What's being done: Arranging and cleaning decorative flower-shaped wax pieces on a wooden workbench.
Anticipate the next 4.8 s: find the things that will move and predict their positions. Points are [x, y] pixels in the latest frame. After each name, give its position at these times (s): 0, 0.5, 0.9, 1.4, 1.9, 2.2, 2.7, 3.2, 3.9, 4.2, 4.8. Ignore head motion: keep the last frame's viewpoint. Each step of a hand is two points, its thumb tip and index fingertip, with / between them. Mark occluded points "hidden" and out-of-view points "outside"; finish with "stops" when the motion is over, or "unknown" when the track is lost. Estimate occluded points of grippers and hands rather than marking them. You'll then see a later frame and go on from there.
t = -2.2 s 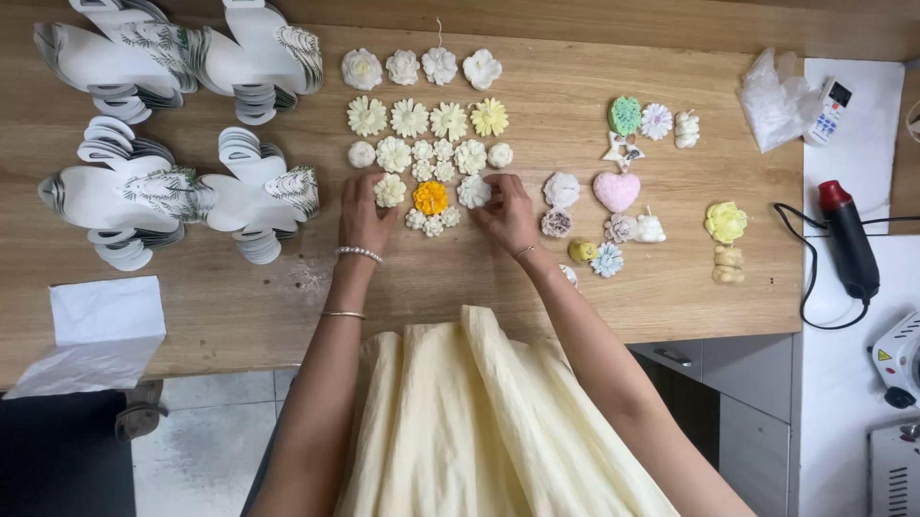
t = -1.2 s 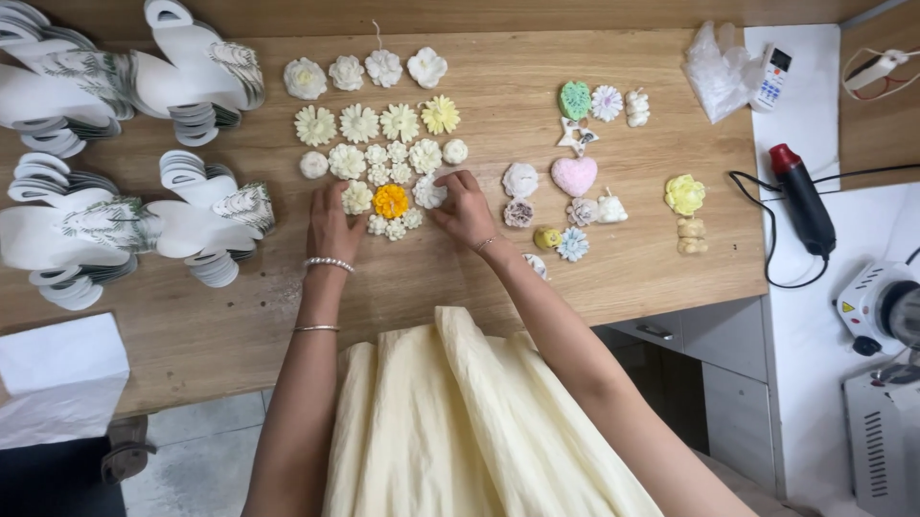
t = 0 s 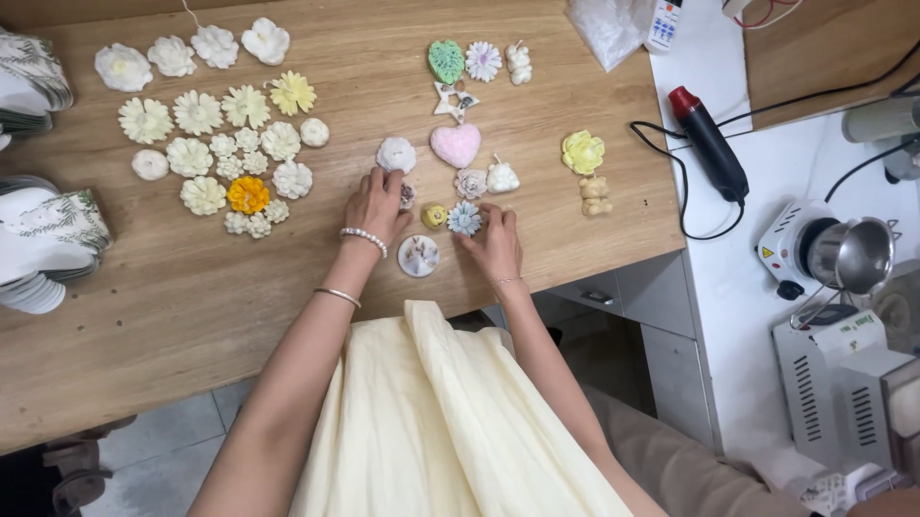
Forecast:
dark mauve wax flower: [405, 195] [400, 207] [233, 215] [158, 200] [173, 201] [174, 202] [173, 201] [171, 205] [171, 249] [170, 288] [213, 320]
blue wax daisy: [464, 218] [472, 220] [480, 208] [345, 182] [341, 205] [339, 208] [340, 204] [337, 198] [325, 159] stops
left hand: [408, 217]/[399, 174] [402, 223]/[387, 191] [252, 229]/[205, 194] [168, 216]/[116, 180] [177, 217]/[132, 178] [178, 217]/[134, 180] [180, 217]/[136, 181] [177, 220]/[135, 185] [179, 260]/[132, 230] [183, 294]/[132, 273] [224, 327]/[175, 309]
right hand: [458, 236]/[483, 204] [455, 237]/[481, 203] [455, 224]/[486, 194] [327, 208]/[335, 163] [327, 228]/[334, 184] [329, 229]/[334, 186] [335, 224]/[336, 181] [331, 218]/[337, 177] [349, 165]/[347, 124] [477, 64]/[480, 29] [466, 67]/[470, 26]

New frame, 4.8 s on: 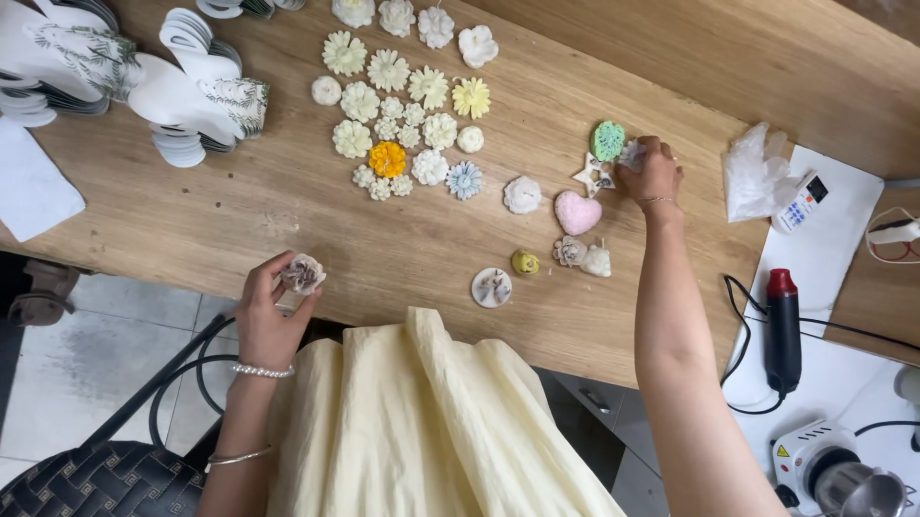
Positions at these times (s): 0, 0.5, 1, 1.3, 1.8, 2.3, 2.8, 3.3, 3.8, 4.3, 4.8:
dark mauve wax flower: [302, 273] [281, 224] [206, 211] [216, 211] [301, 225] [315, 224] [308, 220] [297, 167] [310, 128] stops
blue wax daisy: [464, 180] [464, 180] [464, 180] [464, 180] [464, 177] [429, 219] [429, 212] stops
lilac wax daisy: [631, 155] [445, 186] [316, 185] [327, 180] [339, 178] stops
pale mauve wax flower: [569, 251] [569, 251] [569, 251] [569, 251] [569, 251] [569, 251] [569, 251] [569, 251] [569, 250] [467, 178] [459, 182]
left hand: [317, 289]/[290, 253] [293, 242]/[269, 199] [221, 230]/[196, 186] [226, 232]/[206, 187] [304, 250]/[304, 183] [325, 251]/[316, 177] [321, 246]/[307, 180] [309, 190]/[289, 139] [325, 147]/[300, 98] [323, 150]/[302, 98] [325, 155]/[300, 103]
right hand: [617, 169]/[640, 138] [429, 203]/[451, 164] [311, 205]/[318, 168] [322, 202]/[331, 171] [457, 200]/[478, 161] [425, 236]/[443, 208] [423, 227]/[440, 196] [545, 261]/[591, 242] [552, 256]/[586, 248] [463, 196]/[481, 165] [449, 198]/[469, 171]

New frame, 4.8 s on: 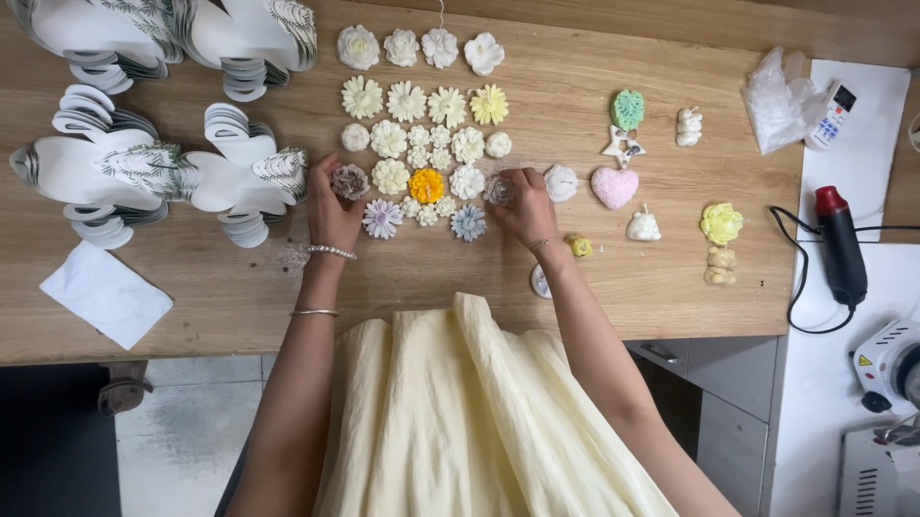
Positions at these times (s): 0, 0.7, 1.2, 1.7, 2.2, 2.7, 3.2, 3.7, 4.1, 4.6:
round white wax rose: [561, 182] [561, 182] [561, 182] [561, 182] [559, 189] [561, 212] [439, 264] [374, 277] [315, 300] [363, 236]
plump white figurine candle: [644, 225] [644, 225] [644, 225] [644, 225] [639, 229] [637, 230] [670, 234] [440, 251] [367, 257] [360, 255]
left hand: [367, 196]/[335, 155] [365, 200]/[350, 157] [381, 212]/[390, 164] [537, 210]/[549, 169] [559, 212]/[562, 166] [569, 238]/[557, 194] [453, 281]/[435, 246] [391, 293]/[369, 256] [335, 315]/[305, 280] [379, 254]/[347, 209]
right hand: [490, 204]/[503, 174] [490, 214]/[502, 177] [562, 218]/[574, 181] [651, 247]/[672, 230] [620, 236]/[651, 220] [620, 239]/[651, 223] [642, 237]/[675, 225] [424, 260]/[448, 234] [347, 266]/[375, 237] [365, 284]/[380, 261]

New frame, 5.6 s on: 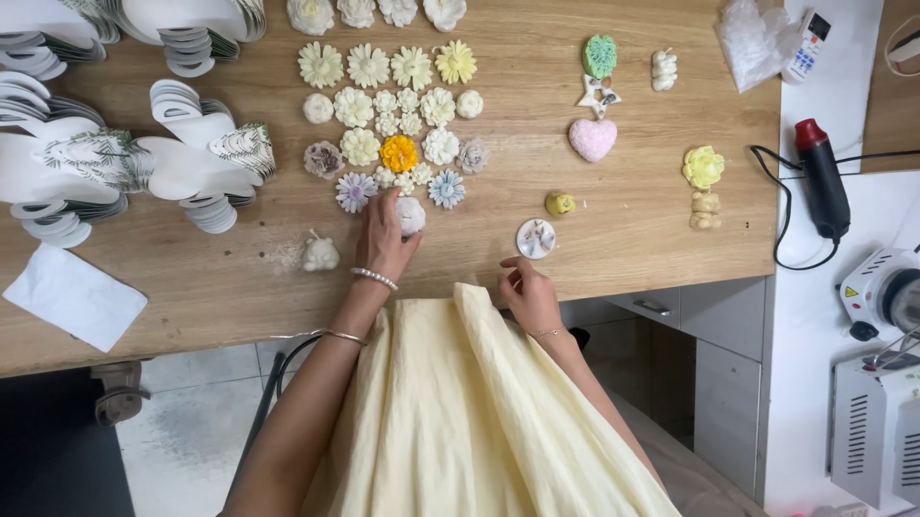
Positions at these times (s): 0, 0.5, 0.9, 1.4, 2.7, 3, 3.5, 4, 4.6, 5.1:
plump white figurine candle: [321, 254] [316, 260] [332, 243] [342, 235] [326, 219] [326, 219] [344, 234] [371, 244] [377, 240] [382, 242]
white bear candle: [663, 70] [663, 70] [663, 70] [663, 70] [648, 68] [602, 121] [392, 235] [452, 232] [440, 232] [441, 234]
left hand: [420, 235]/[397, 186] [346, 280]/[295, 245] [349, 258]/[317, 241] [360, 250]/[329, 229] [408, 293]/[387, 265] [355, 281]/[318, 238] [361, 256]/[333, 217] [383, 261]/[360, 233] [388, 258]/[365, 230] [395, 257]/[370, 231]
right hand: [501, 278]/[504, 265] [501, 268]/[500, 256] [501, 274]/[500, 265] [511, 279]/[510, 270] [629, 78]/[648, 73] [590, 136]/[603, 120] [385, 254]/[404, 224] [447, 242]/[466, 223] [432, 246]/[452, 222] [431, 250]/[449, 223]

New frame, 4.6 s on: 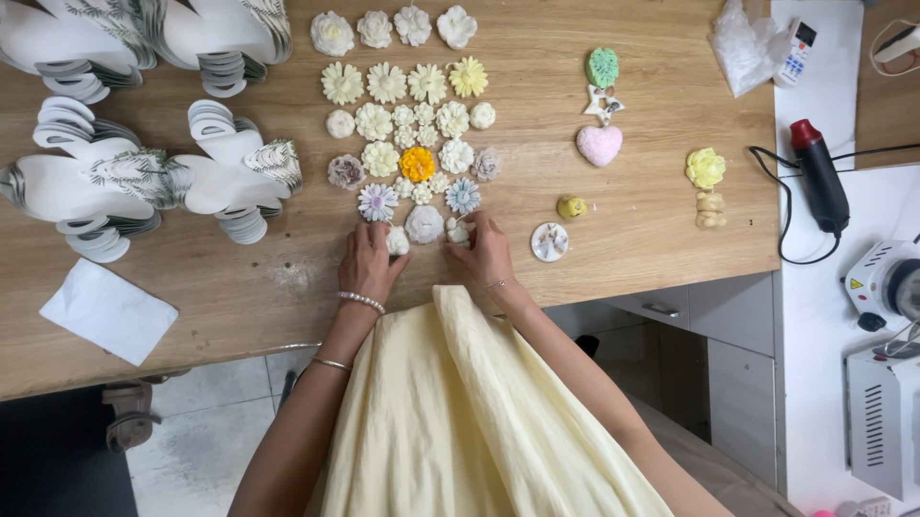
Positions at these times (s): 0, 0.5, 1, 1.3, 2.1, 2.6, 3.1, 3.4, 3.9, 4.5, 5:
small yellow wax rosebud: [572, 207] [572, 207] [572, 207] [572, 207] [436, 261] stops
round wax disc with dried flowers: [549, 241] [549, 241] [549, 241] [549, 241] [549, 241] [549, 241] [558, 247] [553, 250] [448, 289] [434, 292] [436, 291]
left hand: [408, 257]/[385, 230] [415, 256]/[390, 231] [400, 280]/[375, 246] [385, 300]/[365, 274] [377, 304]/[364, 286] [373, 310]/[362, 293] [398, 295]/[388, 278] [406, 296]/[397, 282] [425, 292]/[414, 285] [434, 310]/[415, 287] [441, 312]/[419, 283]
right hand: [449, 245]/[468, 220] [448, 248]/[465, 221] [579, 212]/[599, 186] [583, 216]/[589, 199] [439, 274]/[446, 251] [443, 271]/[456, 245] [555, 263]/[587, 226] [546, 262]/[571, 236] [467, 294]/[468, 275] [447, 296]/[456, 275] [471, 292]/[477, 279]

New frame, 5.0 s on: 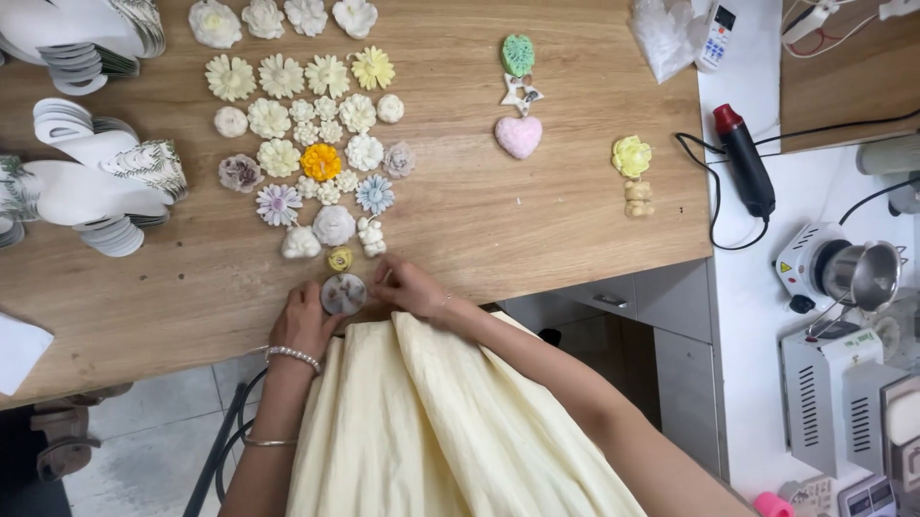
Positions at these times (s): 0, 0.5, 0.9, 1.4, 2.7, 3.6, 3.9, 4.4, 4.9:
pink wax heart: [517, 136] [512, 128] [509, 125] [475, 212] [271, 299] [289, 294] [285, 293] [295, 292] [293, 285]
white wax star: [520, 95] [520, 95] [520, 95] [520, 95] [409, 254] [373, 280] [373, 281] [379, 282] [383, 273]
left hand: [342, 316]/[316, 287] [350, 315]/[315, 301] [379, 307]/[354, 296] [475, 219]/[469, 198] [303, 314]/[256, 280] [305, 314]/[267, 268] [300, 317]/[259, 265] [310, 317]/[269, 267] [306, 334]/[280, 310]
right hand: [374, 293]/[380, 279] [504, 149]/[534, 108] [498, 145]/[532, 113] [475, 243]/[498, 185] [419, 267]/[425, 237] [378, 298]/[383, 267] [379, 295]/[385, 267] [400, 274]/[410, 250] [505, 80]/[533, 48]

